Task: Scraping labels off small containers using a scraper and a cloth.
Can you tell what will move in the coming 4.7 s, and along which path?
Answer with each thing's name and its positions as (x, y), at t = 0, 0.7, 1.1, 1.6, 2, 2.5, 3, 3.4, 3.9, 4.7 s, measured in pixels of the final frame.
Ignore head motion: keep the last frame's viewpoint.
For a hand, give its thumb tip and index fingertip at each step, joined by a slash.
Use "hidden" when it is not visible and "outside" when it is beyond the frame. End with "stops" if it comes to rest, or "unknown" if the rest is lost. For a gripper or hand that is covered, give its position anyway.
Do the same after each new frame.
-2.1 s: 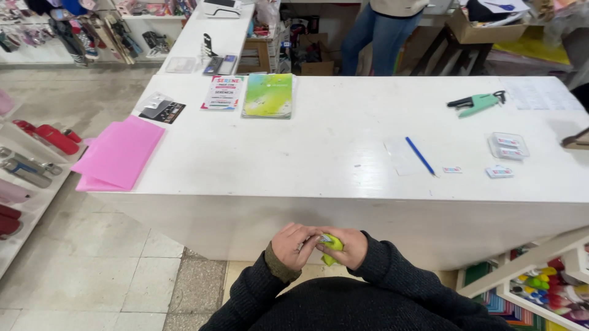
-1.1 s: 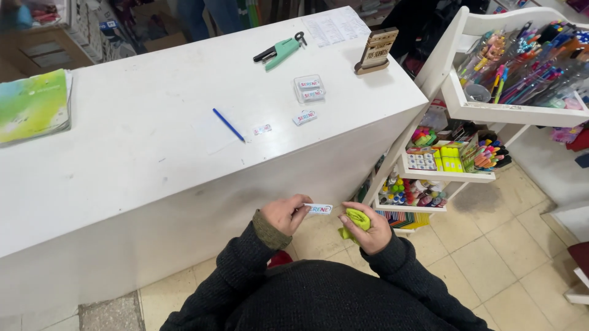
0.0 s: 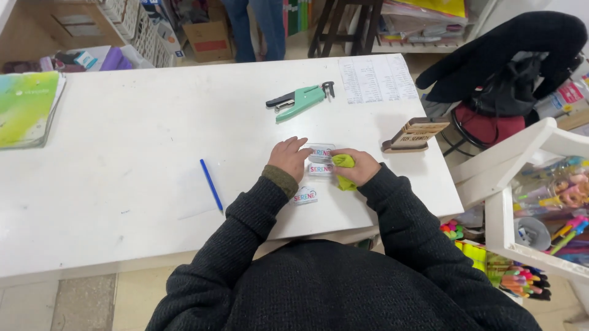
yellow-green cloth: (344, 167) (340, 197) (316, 212) (323, 208) (328, 209) (330, 209) (330, 213) (331, 215) (329, 218) (280, 260)
small SERENE label: (305, 196) (305, 196) (305, 196) (301, 200) (302, 200) (304, 205) (305, 207) (304, 210) (303, 212) hidden
left hand: (301, 156)/(308, 150) (274, 167)/(275, 165) (254, 208)/(246, 193) (299, 208)/(292, 196) (296, 205)/(289, 195) (301, 209)/(299, 193) (298, 207)/(294, 200) (297, 207)/(292, 203) (295, 209)/(288, 207) (273, 259)/(272, 253)
right hand: (332, 171)/(330, 156) (330, 202)/(321, 183) (305, 221)/(299, 201) (314, 215)/(311, 194) (318, 215)/(316, 193) (319, 213)/(311, 198) (319, 217)/(311, 201) (319, 220)/(311, 202) (317, 223)/(309, 206) (276, 281)/(254, 239)

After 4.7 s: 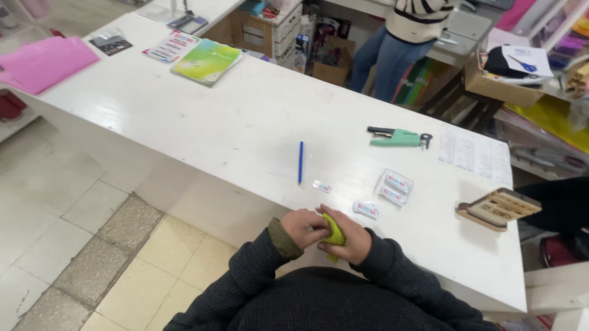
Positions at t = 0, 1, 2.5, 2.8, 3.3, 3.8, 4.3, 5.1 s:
yellow-green cloth: (333, 233) (208, 283) (200, 275) (208, 278) (210, 283) (205, 279) (219, 276) (300, 252)
small SERENE label: hidden (198, 275) (196, 273) (198, 274) (202, 277) (192, 272) (188, 246) (281, 236)
left hand: (326, 232)/(326, 229) (182, 277)/(182, 272) (192, 275)/(194, 269) (193, 281)/(194, 274) (196, 282)/(196, 275) (183, 275)/(182, 270) (171, 250)/(172, 245) (269, 233)/(269, 228)
right hand: (321, 247)/(321, 206) (192, 289)/(205, 284) (187, 290)/(191, 253) (194, 284)/(202, 276) (195, 291)/(200, 278) (192, 282)/(198, 273) (205, 276)/(214, 265) (291, 249)/(293, 234)

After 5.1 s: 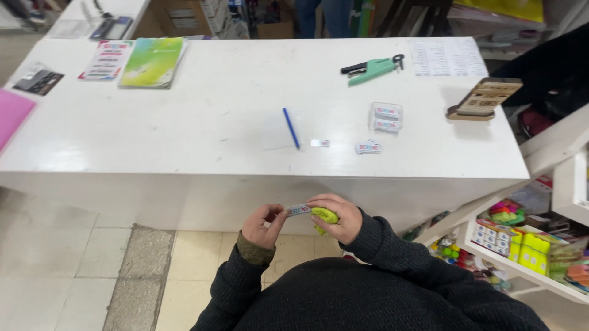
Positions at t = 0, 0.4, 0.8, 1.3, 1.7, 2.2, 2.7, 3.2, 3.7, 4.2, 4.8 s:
yellow-green cloth: (323, 217) (405, 148) (402, 121) (398, 122) (397, 136) (384, 146) (385, 143) (387, 144) (318, 176) (224, 239) (209, 247)
small SERENE label: (298, 211) (380, 143) (385, 122) stops
small SERENE label: (368, 147) (368, 147) (368, 147) (368, 147) (368, 147) (364, 146) (369, 139) (367, 142) (296, 186) (204, 243) (189, 250)
left hand: (286, 213)/(283, 208) (358, 158)/(354, 151) (377, 135)/(371, 113) (374, 130)/(375, 115) (356, 154)/(346, 140) (355, 154)/(349, 147) (361, 147)/(354, 132) (356, 146)/(350, 139) (313, 179)/(313, 175) (207, 246)/(205, 239) (190, 253)/(187, 248)
right hand: (314, 218)/(309, 204) (396, 149)/(392, 139) (395, 122)/(392, 116) (394, 125)/(390, 117) (390, 141)/(384, 130) (376, 153)/(372, 137) (377, 149)/(374, 136) (377, 149)/(374, 132) (313, 193)/(296, 152) (219, 247)/(216, 241) (200, 256)/(199, 247)

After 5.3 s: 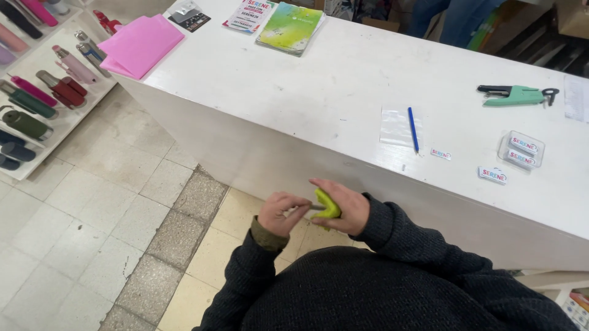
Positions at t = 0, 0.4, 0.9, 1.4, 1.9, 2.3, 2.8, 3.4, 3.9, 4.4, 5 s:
yellow-green cloth: (327, 205) (331, 220) (339, 228) (338, 245) (386, 235) (498, 222) (580, 179) (545, 147) (544, 149) (543, 151) (579, 158)
small SERENE label: (317, 208) (319, 215) (290, 198) (327, 239) (367, 225) (458, 197) (542, 167) (516, 145) (519, 145) (516, 149) (513, 151)
left hand: (304, 207)/(304, 203) (315, 219)/(316, 214) (278, 205)/(278, 199) (330, 246)/(329, 240) (359, 224)/(359, 218) (440, 194)/(437, 188) (519, 165)/(514, 157) (508, 152)/(506, 147) (511, 153)/(511, 145) (511, 154)/(514, 144) (504, 150)/(497, 148)
right hand: (315, 222)/(312, 180) (318, 225)/(318, 214) (326, 230)/(328, 218) (329, 256)/(326, 235) (373, 237)/(376, 233) (486, 218)/(481, 204) (565, 172)/(564, 164) (537, 146)/(537, 140) (537, 148)/(536, 142) (533, 149)/(535, 145) (568, 153)/(584, 137)

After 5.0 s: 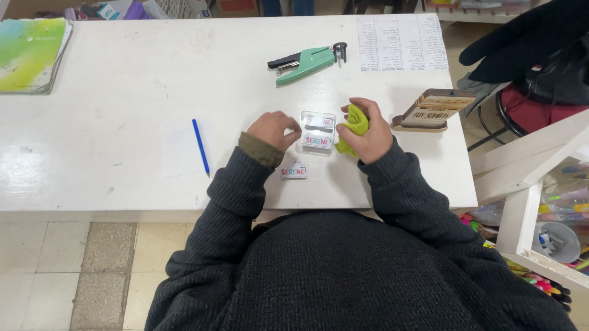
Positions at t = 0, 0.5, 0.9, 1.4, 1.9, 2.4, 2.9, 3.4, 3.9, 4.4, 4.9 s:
yellow-green cloth: (352, 128) (327, 178) (324, 184) (329, 189) (327, 195) (319, 195) (332, 194) (365, 151) (363, 152) (349, 166) (317, 192)
small SERENE label: (294, 171) (293, 173) (296, 174) (295, 173) (294, 179) (306, 195) (312, 164) (317, 135) (320, 142) (315, 140) (315, 140)
left hand: (298, 135)/(295, 132) (285, 179)/(281, 168) (289, 179)/(286, 166) (288, 180)/(284, 167) (285, 178)/(286, 169) (308, 204)/(305, 199) (320, 196)/(319, 190) (311, 132)/(312, 127) (309, 137)/(310, 132) (287, 180)/(284, 171) (284, 179)/(283, 174)
right hand: (340, 127)/(352, 103) (314, 181)/(315, 165) (312, 187)/(307, 172) (317, 191)/(312, 174) (315, 197)/(309, 176) (311, 203)/(308, 187) (321, 200)/(320, 187) (357, 143)/(354, 138) (354, 146)/(354, 140) (337, 163)/(336, 153) (309, 197)/(303, 180)

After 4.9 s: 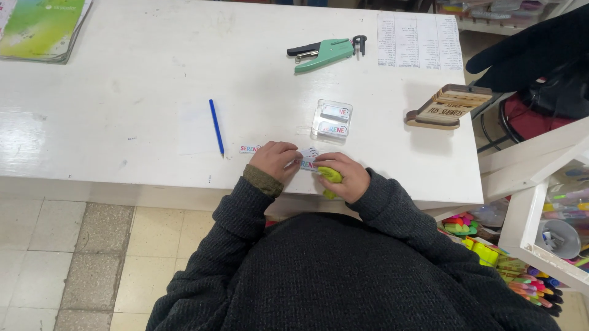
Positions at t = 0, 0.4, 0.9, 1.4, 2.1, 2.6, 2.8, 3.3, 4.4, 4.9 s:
yellow-green cloth: (329, 177) (328, 171) (324, 171) (337, 164) (256, 212) (216, 247) (210, 259) (224, 261) (365, 135) (374, 132)
small SERENE label: (307, 163) (308, 163) (307, 164) (304, 159) (248, 210) (206, 242) (200, 252) (202, 254) (323, 118) (329, 125)
left hand: (298, 162)/(297, 157) (301, 165)/(299, 155) (298, 167)/(297, 158) (290, 164)/(293, 158) (242, 216)/(241, 210) (192, 251)/(189, 246) (194, 262)/(191, 259) (179, 262)/(175, 260) (311, 121)/(310, 114) (319, 119)/(318, 118)
right hand: (321, 181)/(316, 165) (320, 175)/(320, 158) (317, 174)/(317, 160) (321, 168)/(327, 143) (251, 217)/(256, 216) (204, 259)/(216, 249) (198, 272)/(202, 256) (209, 266)/(220, 258) (355, 128)/(359, 124) (367, 119)/(366, 120)

